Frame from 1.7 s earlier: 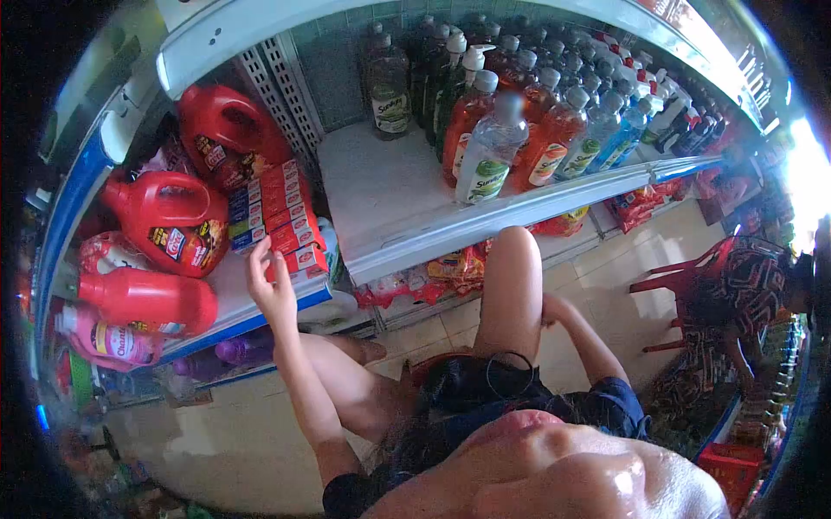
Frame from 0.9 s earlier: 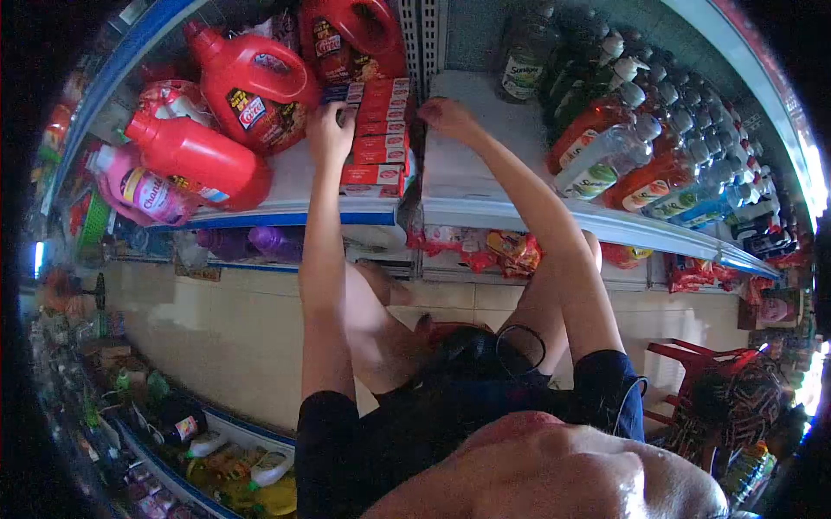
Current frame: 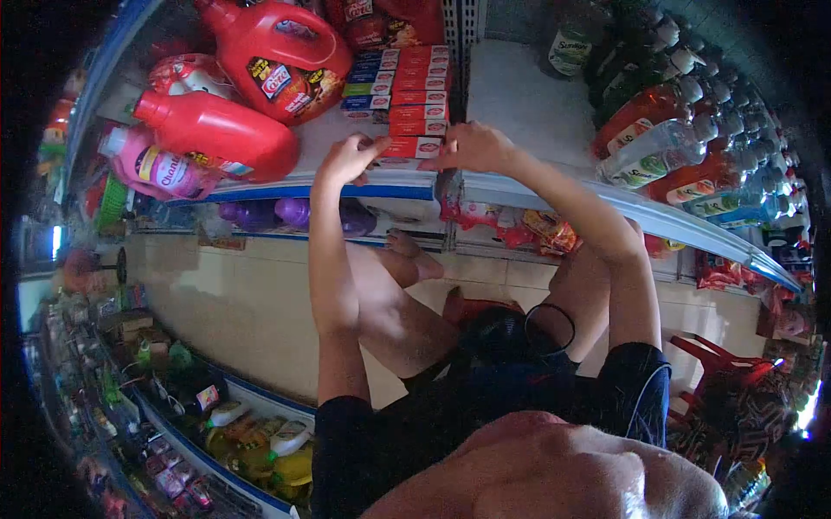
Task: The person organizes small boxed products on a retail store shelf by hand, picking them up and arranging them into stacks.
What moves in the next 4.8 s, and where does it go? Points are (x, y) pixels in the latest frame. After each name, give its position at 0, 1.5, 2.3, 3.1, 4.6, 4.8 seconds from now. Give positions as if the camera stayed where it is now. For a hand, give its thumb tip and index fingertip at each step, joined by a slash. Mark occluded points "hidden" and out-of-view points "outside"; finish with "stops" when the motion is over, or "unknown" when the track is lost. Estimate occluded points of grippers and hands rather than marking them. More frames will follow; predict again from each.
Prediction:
red soap box stack: (412, 151) (302, 144) (310, 142) stops
red soap box stack: (418, 128) (418, 128) (418, 134) (522, 70) (565, 81) (560, 77)
left hand: (389, 142)/(373, 152) (302, 157)/(282, 164) (398, 142)/(374, 137) (508, 95)/(494, 69) (403, 58)/(408, 52) (377, 71)/(382, 64)
right hand: (427, 173)/(438, 143) (440, 151)/(456, 145) (434, 152)/(460, 140) (519, 102)/(528, 81) (540, 98)/(545, 70) (537, 91)/(539, 70)

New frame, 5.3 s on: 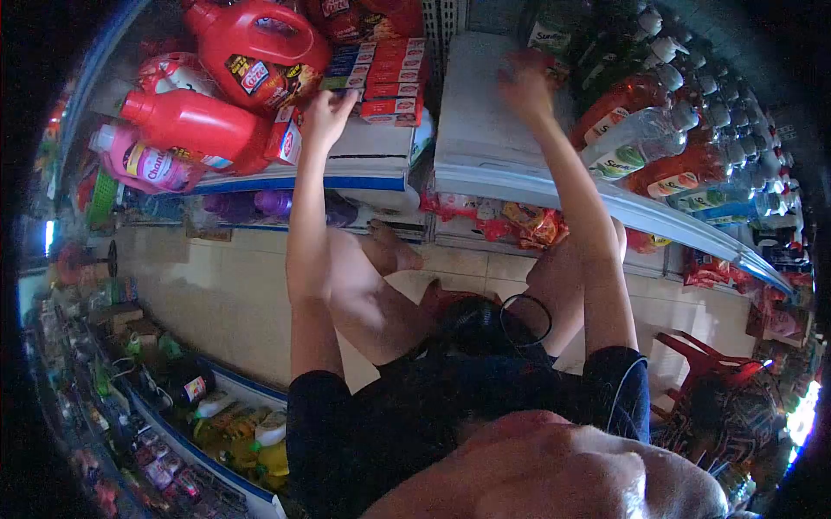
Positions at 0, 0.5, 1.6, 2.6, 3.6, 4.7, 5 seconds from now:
red soap box stack: (388, 110) (393, 110) (547, 77) (549, 71) stops
red soap box stack: (391, 91) (391, 91) (391, 91) (400, 95) (522, 89) (550, 92) (546, 92)
left hand: (355, 94)/(338, 102) (385, 111)/(369, 116) (518, 104)/(521, 71) (379, 101)/(383, 80) (509, 97)/(508, 77) (534, 112)/(548, 92) (530, 121)/(546, 93)
right hand: (497, 72)/(504, 57) (409, 145)/(410, 113) (530, 88)/(539, 77) (429, 131)/(431, 92) (524, 101)/(538, 86) (537, 107)/(540, 98) (535, 105)/(537, 100)

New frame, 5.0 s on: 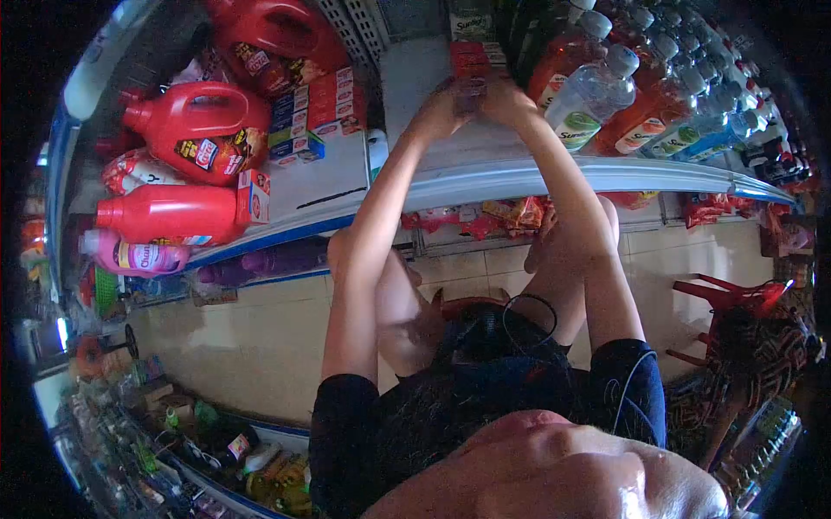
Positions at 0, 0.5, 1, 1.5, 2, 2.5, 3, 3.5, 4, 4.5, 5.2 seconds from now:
red soap box stack: (332, 118) (332, 118) (336, 116) (358, 122) (465, 94) (478, 90) stops
red soap box stack: (331, 100) (331, 100) (331, 100) (331, 100) (331, 100) (331, 100) (331, 100) (331, 100) (337, 115) (409, 118) (483, 100)
left hand: (474, 116)/(481, 83) (404, 101)/(402, 68) (333, 130)/(324, 104) (349, 129)/(350, 110) (464, 108)/(460, 89) (464, 100)/(457, 75) (486, 103)/(471, 71) (354, 98)/(329, 68) (325, 124)/(326, 104) (404, 129)/(402, 103) (472, 109)/(468, 82)
right hand: (477, 97)/(478, 91) (438, 104)/(453, 84) (367, 160)/(354, 114) (370, 136)/(363, 110) (478, 103)/(473, 85) (493, 129)/(487, 105) (487, 128)/(489, 100) (434, 135)/(424, 101) (368, 137)/(359, 95) (428, 128)/(435, 106) (490, 122)/(494, 110)

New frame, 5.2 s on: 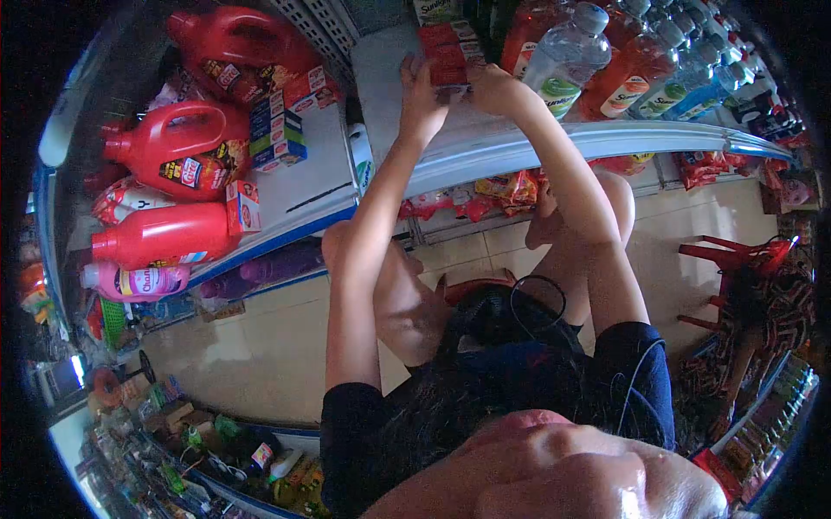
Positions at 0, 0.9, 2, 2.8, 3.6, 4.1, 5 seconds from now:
red soap box stack: (305, 91) (305, 91) (314, 96) (446, 99) (451, 100) (451, 92) (451, 92)
red soap box stack: (303, 79) (303, 79) (303, 79) (303, 79) (303, 79) (304, 86) (444, 106)
left hand: (446, 89)/(438, 63) (441, 87)/(427, 75) (309, 102)/(303, 85) (448, 106)/(430, 88) (392, 96)/(380, 63) (317, 102)/(300, 76) (444, 121)/(435, 92)
right hand: (467, 101)/(471, 88) (437, 135)/(438, 116) (339, 100)/(329, 81) (474, 95)/(474, 79) (455, 86)/(454, 65) (315, 91)/(308, 73) (466, 108)/(458, 83)

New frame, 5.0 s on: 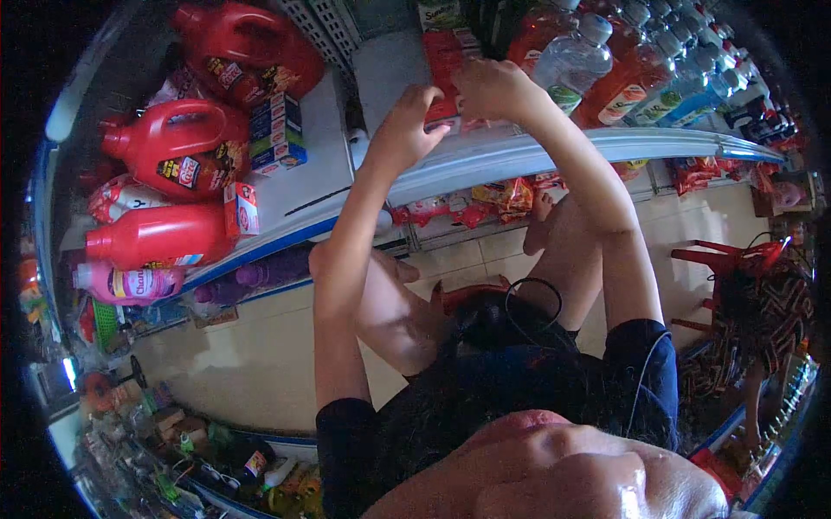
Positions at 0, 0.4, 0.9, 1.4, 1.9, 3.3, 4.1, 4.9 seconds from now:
red soap box stack: (451, 110) (468, 113) (462, 116) (463, 116) stops
blue soap box stack: (278, 160) (278, 160) (278, 160) (278, 160) (278, 160) (320, 136) (379, 61) (392, 61)
left hand: (448, 126)/(440, 97) (466, 129)/(460, 102) (457, 130)/(425, 105) (462, 124)/(439, 100) (424, 123)/(400, 104) (307, 151)/(290, 142) (372, 67)/(359, 59) (389, 74)/(412, 83)
right hand: (470, 114)/(463, 89) (476, 116)/(478, 103) (487, 107)/(476, 90) (476, 111)/(476, 91) (427, 183)/(418, 168) (350, 134)/(340, 120) (402, 75)/(399, 43) (430, 82)/(435, 73)

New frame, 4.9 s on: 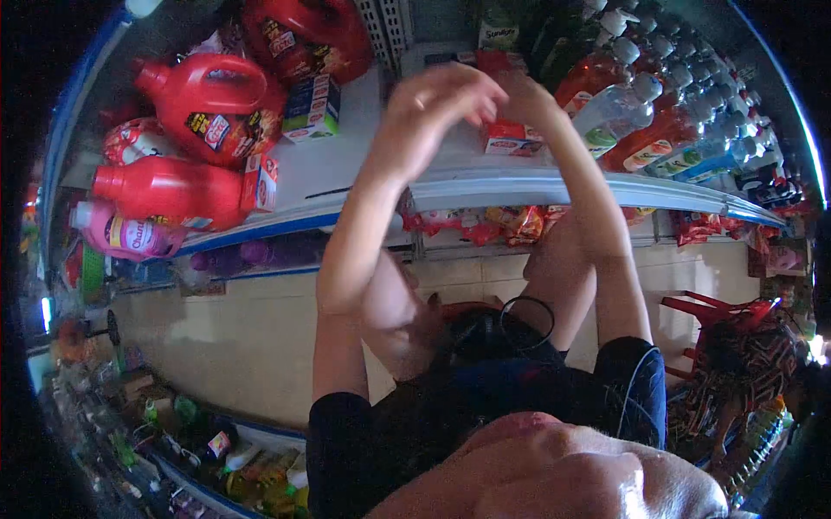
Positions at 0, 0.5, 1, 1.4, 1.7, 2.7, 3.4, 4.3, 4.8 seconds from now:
green soap box stack: (309, 125) (309, 125) (309, 125) (309, 125) (309, 125) hidden (372, 124) (444, 74) (444, 75)
left hand: (480, 85)/(493, 99) (514, 461)/(577, 436) (481, 435)/(532, 400) (449, 398)/(481, 379) (444, 384)/(462, 371) (265, 111)/(272, 112) (359, 130)/(354, 111) (434, 81)/(416, 55) (432, 86)/(423, 64)
right hand: (479, 99)/(484, 91) (476, 133)/(473, 119) (465, 116)/(463, 96) (474, 117)/(471, 91) (463, 112)/(457, 80) (306, 128)/(303, 106) (392, 121)/(383, 103) (467, 80)/(465, 54) (465, 90)/(462, 58)

